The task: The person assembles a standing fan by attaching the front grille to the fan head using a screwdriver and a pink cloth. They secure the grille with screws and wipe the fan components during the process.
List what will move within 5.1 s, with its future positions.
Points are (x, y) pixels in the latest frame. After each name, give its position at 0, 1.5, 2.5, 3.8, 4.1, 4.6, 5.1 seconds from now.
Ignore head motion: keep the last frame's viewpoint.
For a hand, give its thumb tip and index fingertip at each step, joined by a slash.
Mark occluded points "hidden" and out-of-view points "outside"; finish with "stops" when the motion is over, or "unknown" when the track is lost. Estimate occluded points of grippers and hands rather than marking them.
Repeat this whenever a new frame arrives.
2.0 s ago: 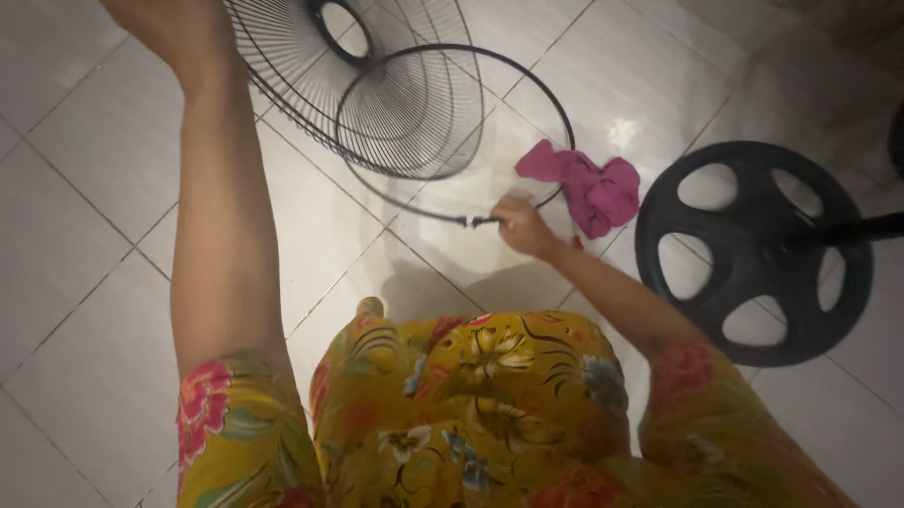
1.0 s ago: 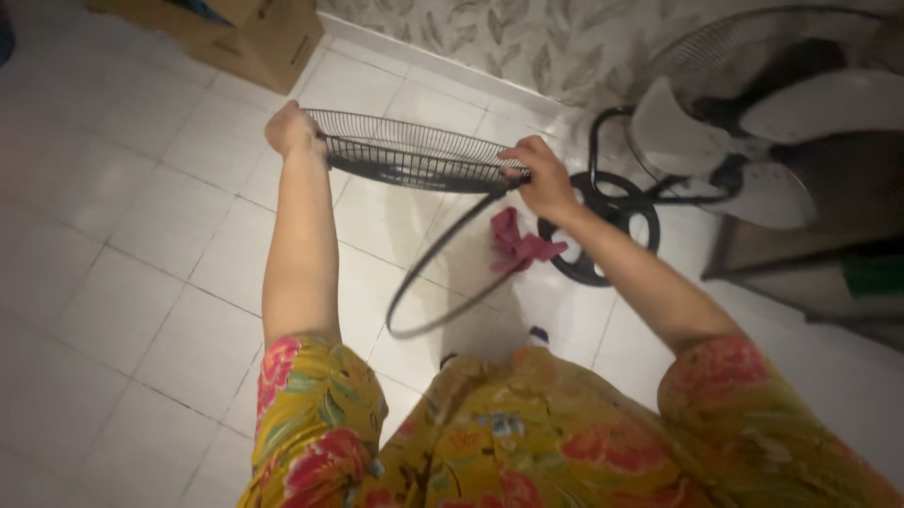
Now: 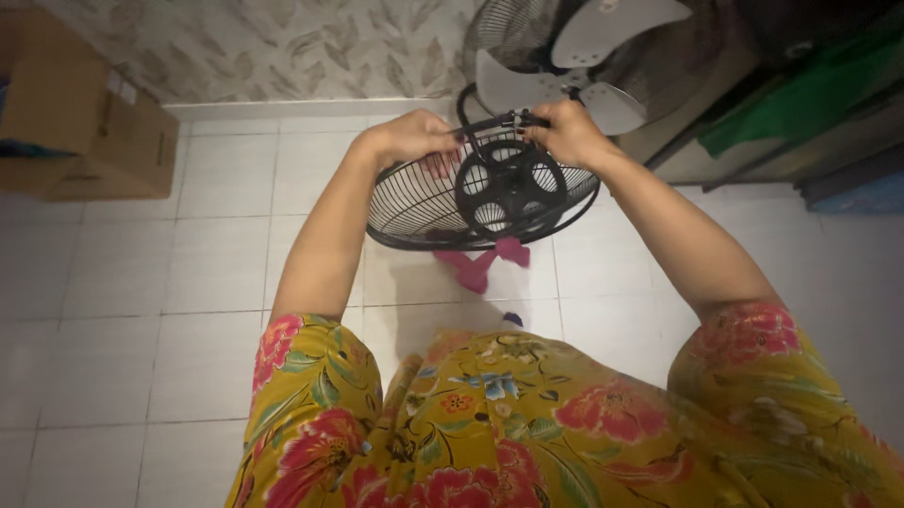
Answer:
black wire front fan grille: (473, 195) (539, 121) (484, 74) (543, 159) (554, 156) (553, 159) (516, 158)
black grille clamp ring: (487, 186) (545, 115) (487, 65) (545, 153) (559, 150) (555, 152) (517, 154)
pink cloth: (477, 264) (477, 264) (644, 230) (558, 283) stops
left hand: (461, 137)/(458, 157) (496, 55)/(494, 46) (543, 42)/(544, 34) (541, 97)/(543, 94) (539, 88)/(543, 81) (499, 102)/(508, 88) (467, 120)/(464, 122)
right hand: (528, 131)/(526, 128) (686, 157)/(674, 160) (656, 216)/(657, 222) (662, 159)/(657, 152) (678, 149)/(673, 142) (673, 124)/(675, 110) (622, 131)/(622, 114)

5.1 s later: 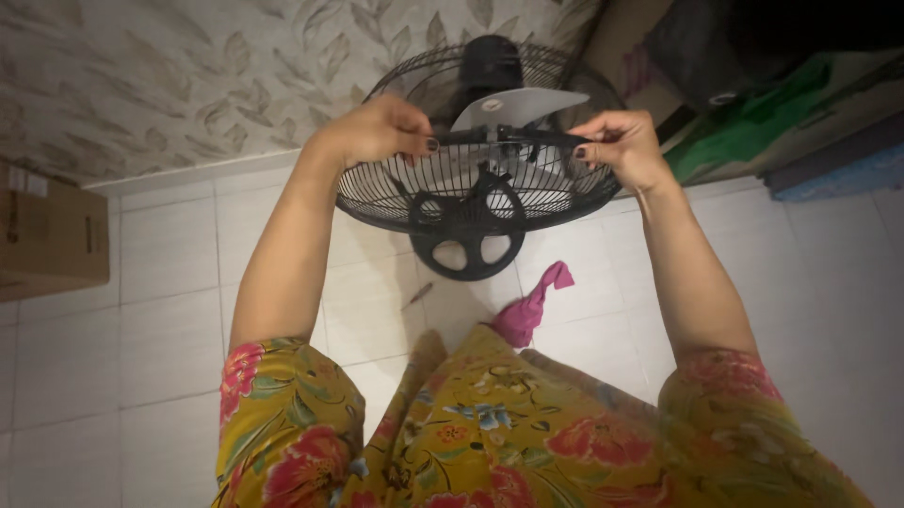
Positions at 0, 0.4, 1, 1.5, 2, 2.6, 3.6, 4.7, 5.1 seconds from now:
black wire front fan grille: (480, 181) (457, 179) (416, 192) (370, 183) (357, 210) (367, 216) (371, 220) (361, 227) (345, 224)
black grille clamp ring: (480, 176) (457, 174) (431, 192) (367, 161) (357, 198) (377, 198) (377, 204) (355, 220) (347, 250)
red-handled screwdriver: (420, 294) (420, 294) (420, 294) (420, 294) (510, 217) (412, 152) (407, 155) (416, 156) (422, 164)
left hand: (428, 148)/(426, 151) (425, 148)/(421, 150) (407, 168)/(403, 166) (333, 155)/(332, 156) (316, 167)/(314, 165) (313, 163)/(313, 155) (320, 165)/(322, 157) (335, 179)/(333, 176) (344, 179)/(342, 173)
right hand: (577, 148)/(575, 132) (518, 141)/(515, 128) (508, 164)/(501, 162) (491, 289)/(477, 292) (515, 233)/(511, 223) (438, 155)/(417, 130) (434, 158)/(414, 134) (430, 159)/(425, 141) (434, 168)/(434, 152)

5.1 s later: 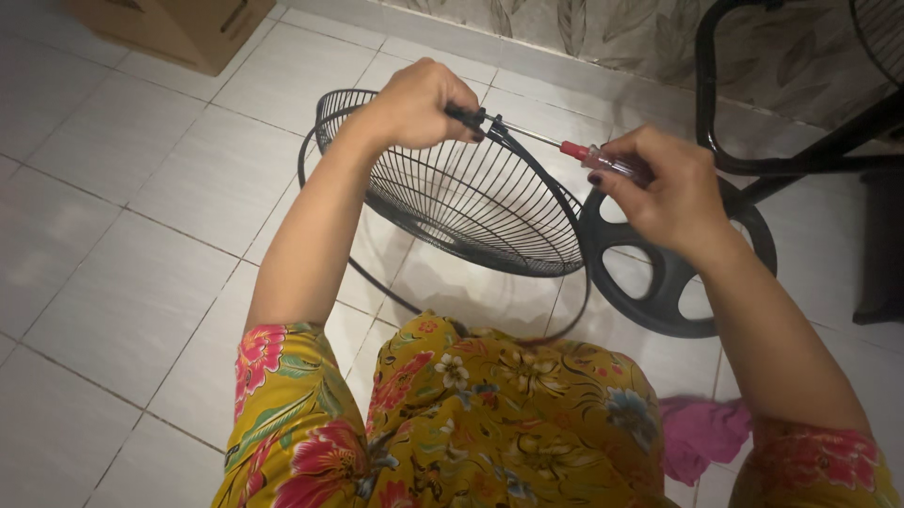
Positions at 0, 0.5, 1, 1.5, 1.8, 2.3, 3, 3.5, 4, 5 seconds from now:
black grille clamp ring: (444, 226) (450, 205) (450, 205) (448, 203) (444, 209) (447, 197) (452, 211) (448, 193) (453, 203) (454, 202)
left hand: (473, 137)/(473, 128) (479, 128)/(482, 124) (481, 124)/(477, 123) (482, 123)/(476, 122) (483, 122)/(479, 121) (483, 119)/(479, 120) (489, 124)/(480, 126) stops
right hand: (597, 174)/(607, 152) (604, 174)/(609, 156) (598, 170)/(605, 152) (594, 169)/(602, 148) (593, 174)/(610, 142) (600, 167)/(617, 133) (599, 160)/(613, 138) (600, 159)/(606, 141) (594, 164)/(603, 146) (596, 163)/(615, 135)

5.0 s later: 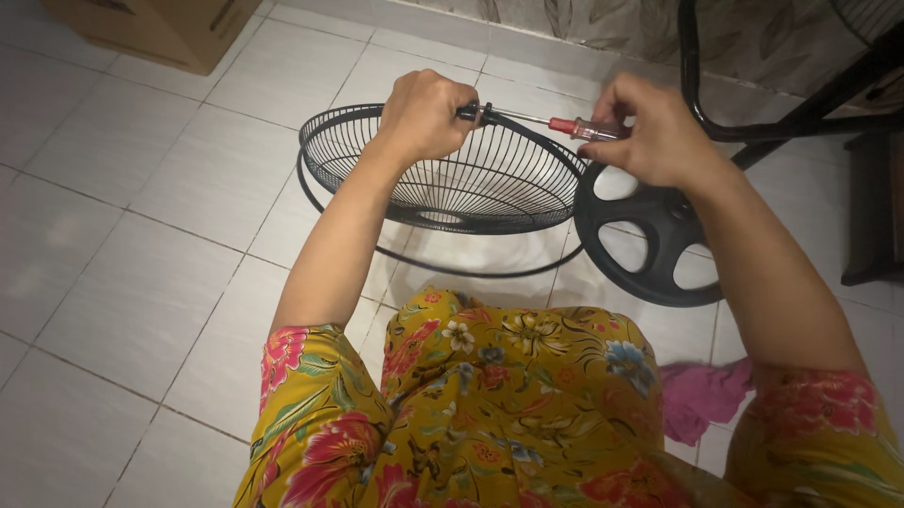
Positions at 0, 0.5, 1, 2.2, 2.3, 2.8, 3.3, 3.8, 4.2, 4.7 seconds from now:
right hand: (584, 146)/(601, 116) (590, 158)/(595, 129) (582, 156)/(588, 128) (585, 152)/(597, 119) (586, 146)/(599, 121) (589, 147)/(597, 122) (590, 142)/(596, 114) (587, 147)/(589, 124) (591, 114)/(585, 116) (593, 129)/(583, 126)

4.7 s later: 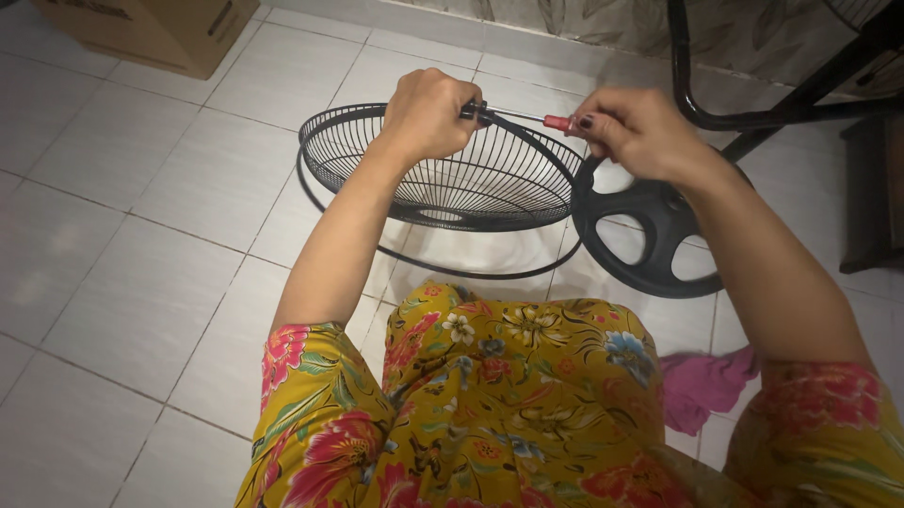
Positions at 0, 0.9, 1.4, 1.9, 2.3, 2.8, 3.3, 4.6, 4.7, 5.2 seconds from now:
black wire front fan grille: (442, 169) (533, 165) (547, 168) (548, 182) (543, 187) (547, 170) (546, 129) (536, 105) (529, 91) (531, 79)
black grille clamp ring: (442, 192) (538, 155) (554, 157) (551, 176) (548, 182) (551, 161) (556, 111) (554, 84) (550, 76) (557, 64)
red-handled screwdriver: (558, 123) (656, 57) (727, 32) (707, 62) (693, 75) (771, 36) hidden hidden hidden hidden
left hand: (478, 117)/(476, 113) (507, 120)/(520, 80) (402, 136)/(404, 127) (393, 161)/(395, 148) (384, 164)/(387, 150) (364, 142)/(369, 135) (357, 139)/(366, 132) (366, 135)/(381, 130) (373, 140)/(389, 131) (404, 140)/(413, 127)
right hand: (588, 127)/(578, 124) (613, 116)/(637, 89) (676, 103)/(693, 83) (676, 140)/(670, 117) (676, 155)/(665, 132) (724, 123)/(724, 105) (804, 65)/(800, 69) (809, 45)/(806, 48) (809, 42)/(805, 45) (821, 21)/(817, 27)

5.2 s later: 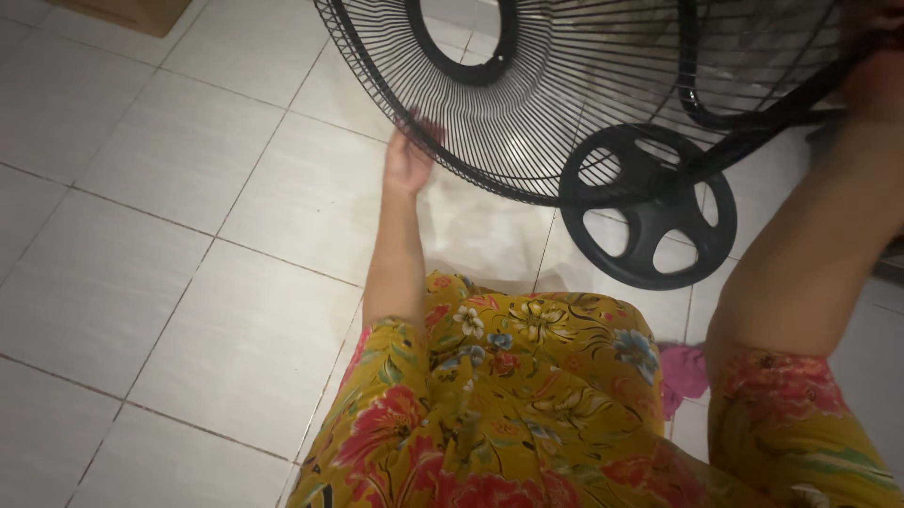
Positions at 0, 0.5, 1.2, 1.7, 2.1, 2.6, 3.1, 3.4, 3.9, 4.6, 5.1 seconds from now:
black wire front fan grille: (551, 63) (561, 56) (562, 56) (540, 49) (574, 34) (713, 154) (752, 160) (756, 177) (766, 197) (770, 209) (783, 223)
black grille clamp ring: (579, 49) (590, 42) (586, 43) (558, 37) (587, 22) (723, 148) (760, 151) (763, 170) (773, 191) (777, 203) (789, 218)
left hand: (408, 123)/(418, 110) (444, 130)/(451, 118) (492, 156)/(491, 136) (505, 192)/(519, 165) (346, 95)/(338, 80) (624, 10)/(632, 6) (675, 54)/(668, 48) (707, 71)/(698, 60) (706, 97)/(700, 90) (713, 109)/(722, 87) (730, 130)/(756, 95)
right hand: (850, 18)/(846, 24) (870, 1)/(861, 9) outside unknown

